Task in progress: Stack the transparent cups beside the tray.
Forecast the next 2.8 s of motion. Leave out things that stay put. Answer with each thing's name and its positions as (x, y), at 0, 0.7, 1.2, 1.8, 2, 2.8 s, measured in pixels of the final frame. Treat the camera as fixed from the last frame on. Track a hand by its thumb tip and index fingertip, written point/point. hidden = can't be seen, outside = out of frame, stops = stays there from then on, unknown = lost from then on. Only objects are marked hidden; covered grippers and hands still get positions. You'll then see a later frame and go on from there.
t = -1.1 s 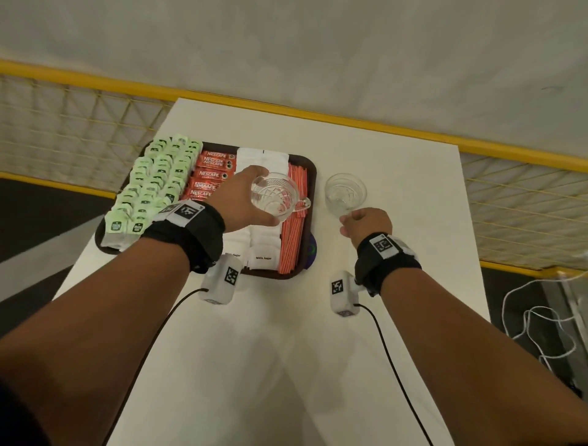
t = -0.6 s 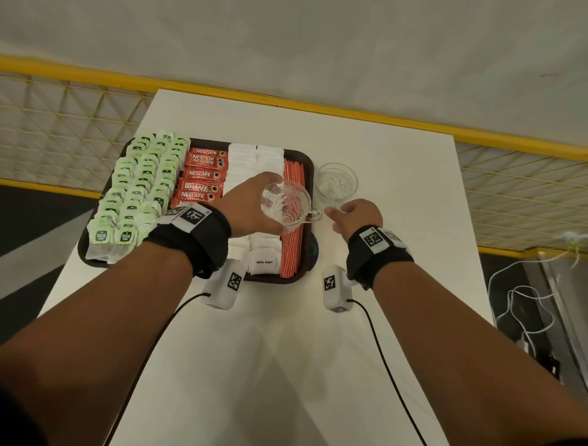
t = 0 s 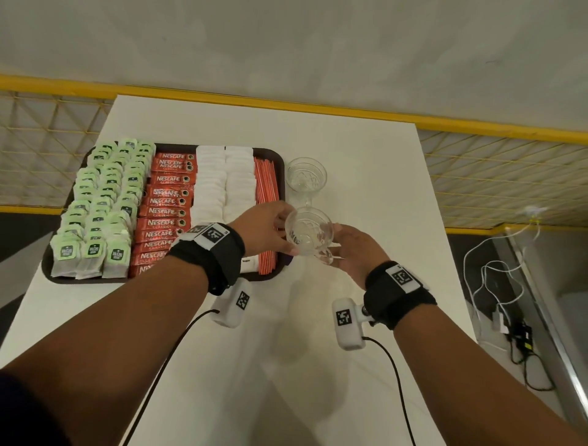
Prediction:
left hand: (296, 256)/(297, 216) (296, 256)/(297, 218) (292, 251)/(292, 214) (279, 158)/(282, 178) (280, 153)/(285, 173) (281, 186)/(294, 223)
right hand: (330, 233)/(321, 230) (325, 241)/(320, 236) (328, 238)/(324, 233) (342, 160)/(329, 183) (342, 160)/(325, 183) (348, 202)/(320, 219)

